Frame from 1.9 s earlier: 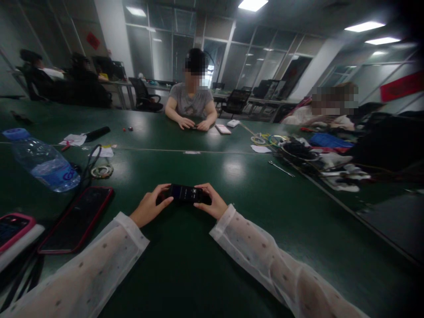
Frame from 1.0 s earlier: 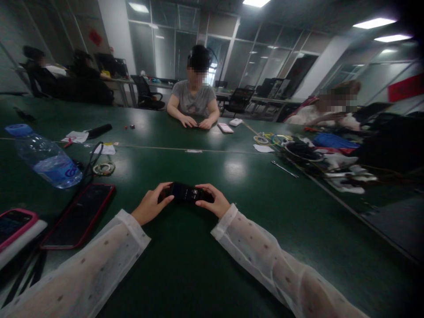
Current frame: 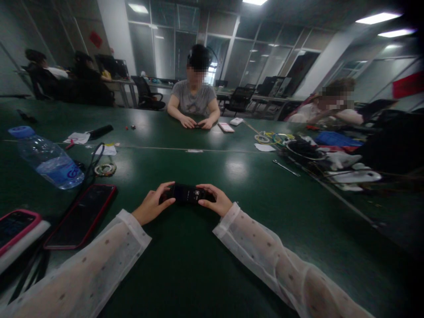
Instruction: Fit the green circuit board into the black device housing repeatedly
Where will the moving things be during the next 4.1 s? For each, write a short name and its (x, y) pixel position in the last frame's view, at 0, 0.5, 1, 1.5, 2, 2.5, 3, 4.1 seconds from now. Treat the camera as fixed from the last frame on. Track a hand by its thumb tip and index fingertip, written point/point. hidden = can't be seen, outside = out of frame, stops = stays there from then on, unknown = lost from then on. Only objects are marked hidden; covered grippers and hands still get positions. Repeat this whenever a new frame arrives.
black device housing: (191, 193) (191, 195) (190, 195) (190, 195) (191, 191) (192, 191) (193, 190) (215, 174)
left hand: (173, 198)/(174, 183) (174, 200)/(176, 183) (174, 197)/(175, 182) (174, 199)/(175, 184) (171, 198)/(174, 183) (170, 197)/(174, 184) (171, 197)/(174, 184) (171, 197)/(174, 195)
right hand: (198, 203)/(197, 187) (199, 203)/(196, 188) (197, 210)/(196, 189) (197, 207)/(196, 188) (196, 201)/(198, 188) (196, 204)/(199, 187) (196, 202)/(200, 189) (216, 182)/(224, 177)

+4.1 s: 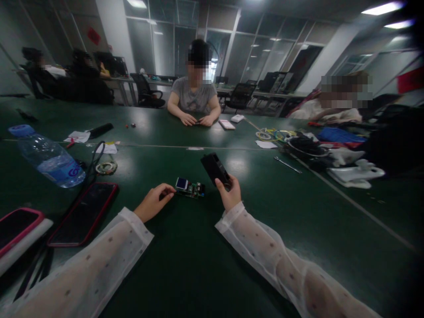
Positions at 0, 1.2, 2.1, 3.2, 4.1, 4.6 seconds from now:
black device housing: (216, 171) (195, 184) (192, 190) stops
left hand: (173, 194)/(175, 192) (173, 194)/(174, 188) (174, 193)/(173, 181) stops
right hand: (217, 180)/(225, 174) (199, 194)/(204, 180) (196, 201)/(198, 185) stops

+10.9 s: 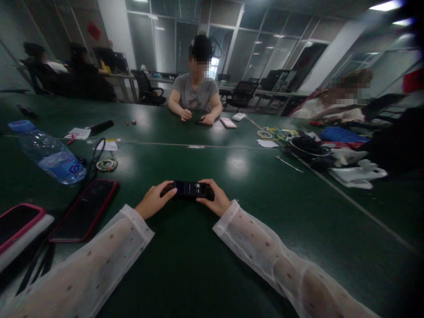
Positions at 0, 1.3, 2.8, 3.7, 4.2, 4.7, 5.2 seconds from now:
black device housing: (191, 189) (194, 185) (210, 177) (197, 179) (198, 180) (193, 188) (192, 189)
right hand: (198, 199)/(199, 184) (200, 195)/(204, 180) (211, 185)/(220, 173) (203, 190)/(209, 175) (202, 190)/(207, 174) (198, 197)/(200, 180) (197, 201)/(199, 184)

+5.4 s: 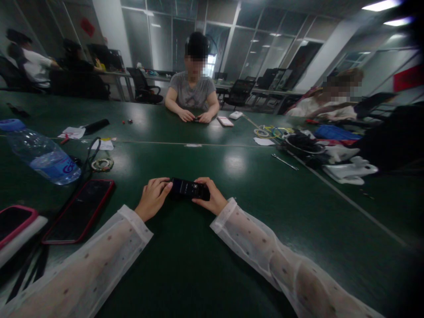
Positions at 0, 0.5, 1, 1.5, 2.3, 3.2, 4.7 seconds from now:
left hand: (170, 184)/(172, 187) (171, 184)/(172, 187) (170, 184)/(172, 186) (172, 185)/(173, 187) (171, 185)/(173, 184) (170, 188)/(171, 180) (171, 191)/(177, 176)

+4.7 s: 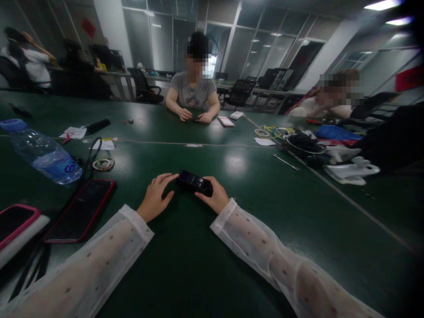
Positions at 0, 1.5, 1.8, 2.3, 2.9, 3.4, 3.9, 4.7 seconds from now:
black device housing: (195, 183) (211, 173) (207, 176) (207, 177) (212, 171) (197, 177) (192, 183) (193, 183)
left hand: (171, 191)/(178, 176) (171, 193)/(174, 183) (173, 193)/(175, 185) (173, 193)/(175, 188) (173, 193)/(174, 184) (173, 193)/(175, 184) (173, 192)/(171, 175) (173, 193)/(173, 175)
right hand: (197, 193)/(201, 180) (210, 181)/(218, 173) (208, 184)/(214, 175) (209, 185)/(214, 174) (211, 180)/(221, 170) (201, 187)/(206, 172) (196, 193)/(199, 176) (195, 194)/(200, 181)

